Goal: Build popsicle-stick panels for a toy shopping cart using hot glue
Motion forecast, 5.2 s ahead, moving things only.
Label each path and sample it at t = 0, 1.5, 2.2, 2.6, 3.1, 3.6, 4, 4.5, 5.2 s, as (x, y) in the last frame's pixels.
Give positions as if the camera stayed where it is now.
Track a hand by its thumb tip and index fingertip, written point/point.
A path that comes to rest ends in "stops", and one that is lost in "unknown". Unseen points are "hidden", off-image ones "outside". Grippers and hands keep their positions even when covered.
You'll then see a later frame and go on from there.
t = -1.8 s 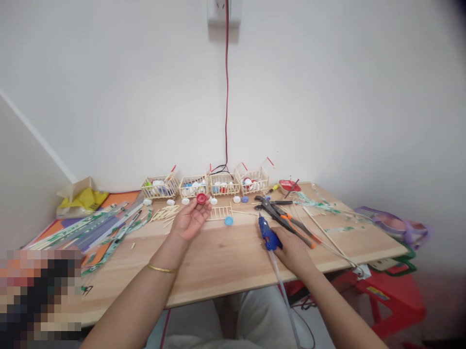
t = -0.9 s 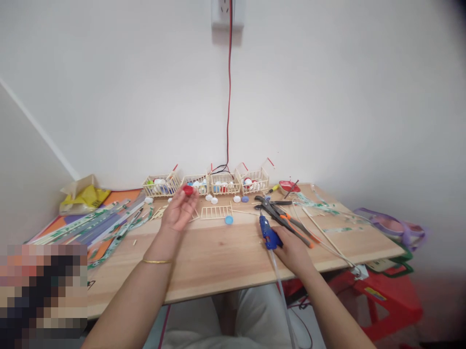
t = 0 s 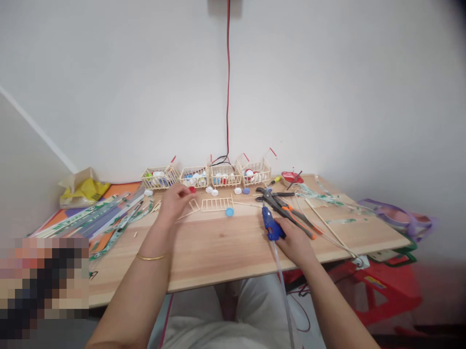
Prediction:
red bottle cap: (192, 190) (181, 198) (185, 200) (185, 200) (182, 200) hidden hidden hidden (183, 201)
blue hot glue gun: (272, 225) (271, 224) (272, 225) (271, 225) (272, 225) (283, 208) (282, 205) (279, 202) (286, 210)
left hand: (195, 197)/(190, 201) (177, 197)/(182, 197) (182, 201)/(186, 199) (180, 199)/(183, 199) (177, 195)/(182, 195) (184, 193)/(185, 197) (188, 192)/(186, 199) (198, 191)/(193, 204) (225, 215)/(224, 221)
right hand: (271, 233)/(271, 223) (269, 232)/(271, 222) (271, 232)/(271, 222) (271, 232)/(271, 223) (271, 232)/(271, 221) (284, 218)/(284, 212) (283, 212)/(282, 206) (281, 207)/(284, 209) (248, 219)/(232, 230)

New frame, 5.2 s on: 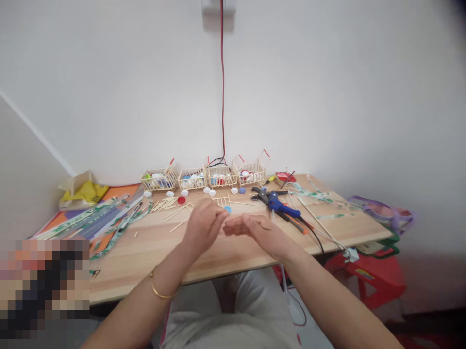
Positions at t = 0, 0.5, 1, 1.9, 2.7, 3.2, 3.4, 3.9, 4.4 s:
U-shaped wooden stick frame: (182, 214) (182, 214) (186, 214) (228, 235) (231, 235) (231, 233) stops
left hand: (222, 212)/(221, 217) (175, 212)/(175, 214) (177, 213)/(177, 217) (216, 227)/(218, 226) (220, 228)/(218, 228) (218, 224)/(219, 226) stops
right hand: (243, 215)/(229, 226) (223, 231)/(222, 235) (218, 234)/(217, 237) (235, 226)/(235, 234) (236, 226)/(237, 236) (235, 225)/(239, 237) (235, 226)/(237, 236) (241, 222)/(237, 232) (237, 225)/(236, 224)

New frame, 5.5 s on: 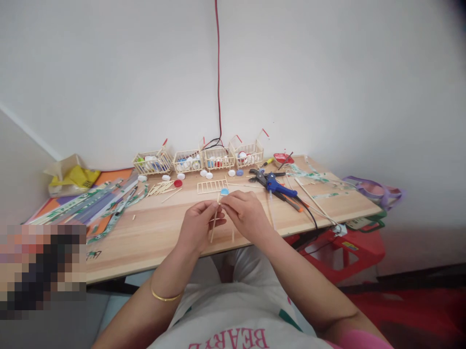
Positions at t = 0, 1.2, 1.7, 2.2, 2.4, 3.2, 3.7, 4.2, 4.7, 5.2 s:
blue hot glue gun: (276, 186) (276, 186) (276, 186) (276, 186) (276, 186) (276, 186) (276, 186) (276, 186) (273, 182) (251, 198)
U-shaped wooden stick frame: (221, 213) (225, 207) (227, 205) (232, 196) (228, 194) (228, 195) (227, 199) (231, 203) (210, 183) (211, 188)
left hand: (221, 203)/(220, 207) (222, 199)/(222, 204) (224, 199)/(224, 197) (214, 196)/(210, 193) (227, 207)/(224, 209) (230, 208)/(230, 208) (240, 210)/(237, 210) (244, 209)/(243, 208) (222, 187)/(220, 186) (222, 191)/(220, 190)
right hand: (223, 205)/(220, 207) (233, 213)/(230, 205) (234, 213)/(233, 206) (237, 205)/(238, 200) (234, 206)/(237, 201) (249, 198)/(248, 191) (243, 204)/(240, 200) (246, 205)/(242, 202) (277, 190)/(277, 184) (261, 203)/(256, 195)

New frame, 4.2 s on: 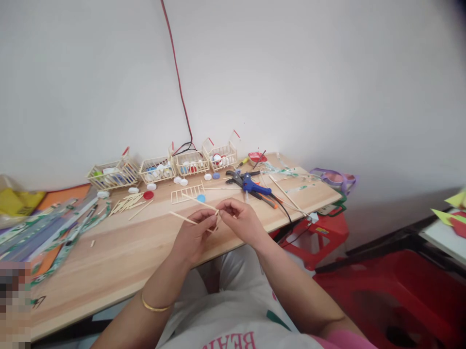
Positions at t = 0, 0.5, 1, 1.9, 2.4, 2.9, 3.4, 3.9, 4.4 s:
blue hot glue gun: (252, 186) (248, 184) (225, 205) (210, 209) stops
U-shaped wooden stick frame: (204, 213) (179, 194) (182, 200) (187, 200) (184, 204) (184, 204) (183, 203) (184, 203) (187, 201)
left hand: (218, 218)/(217, 217) (193, 197)/(191, 196) (194, 202)/(192, 201) (197, 205)/(196, 205) (196, 207)/(195, 206) (196, 207)/(196, 206) (196, 205)/(196, 205) (196, 203)/(196, 204) (196, 203)/(199, 201)
right hand: (219, 213)/(216, 211) (253, 191)/(253, 184) (238, 207)/(233, 199) (234, 191)/(234, 193) (204, 202)/(202, 202) (199, 203)/(201, 204) (197, 202)/(200, 203) (197, 202)/(199, 204) (200, 199)/(203, 200)

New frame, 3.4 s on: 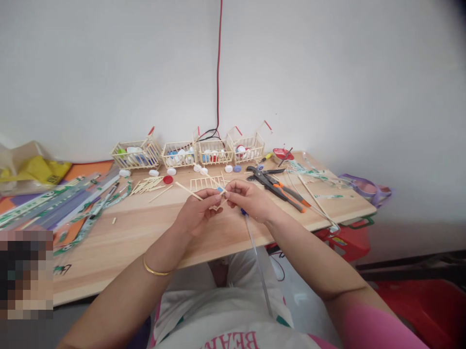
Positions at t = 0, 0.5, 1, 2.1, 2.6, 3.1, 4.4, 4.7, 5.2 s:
U-shaped wooden stick frame: (208, 193) (210, 193) (213, 191) (224, 187) (224, 188) (220, 182) (213, 192) (210, 190) (205, 188)
right hand: (224, 194)/(227, 196) (225, 194)/(225, 196) (227, 191)/(229, 193) (230, 184)/(230, 191) (231, 182)/(229, 193) (238, 185)/(238, 182) (232, 195)/(229, 193) (237, 195)/(232, 189) (284, 190)/(284, 192)

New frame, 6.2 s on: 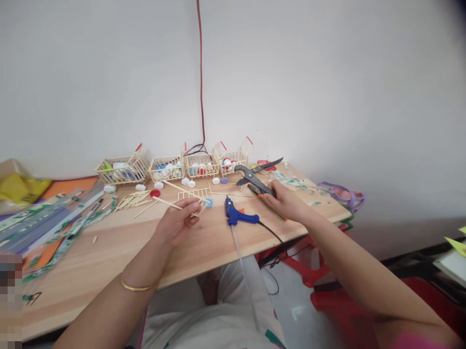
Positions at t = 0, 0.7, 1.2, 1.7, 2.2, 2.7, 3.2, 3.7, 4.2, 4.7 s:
U-shaped wooden stick frame: (183, 199) (182, 200) (181, 204) (177, 215) (176, 216) (174, 217) (172, 213) (168, 212) (173, 207) (180, 204)
dark gray cutting shears: (253, 177) (220, 195) (227, 200) (217, 209) (213, 207) (210, 206) (206, 204) (205, 201) (227, 181) (219, 200)
left hand: (200, 205)/(199, 202) (194, 203)/(195, 212) (199, 206)/(197, 203) (198, 210)/(194, 203) (199, 212)/(195, 205) (194, 210)/(192, 206) (194, 208)/(191, 202) (192, 206)/(189, 204) (192, 203)/(191, 200) (194, 207)/(195, 207)
right hand: (265, 195)/(269, 195) (237, 227)/(230, 217) (231, 236)/(229, 202) (248, 234)/(233, 201) (242, 229)/(229, 201) (236, 225)/(223, 199) (234, 220)/(220, 198) (232, 218)/(221, 199) (241, 207)/(236, 184) (244, 215)/(232, 191)

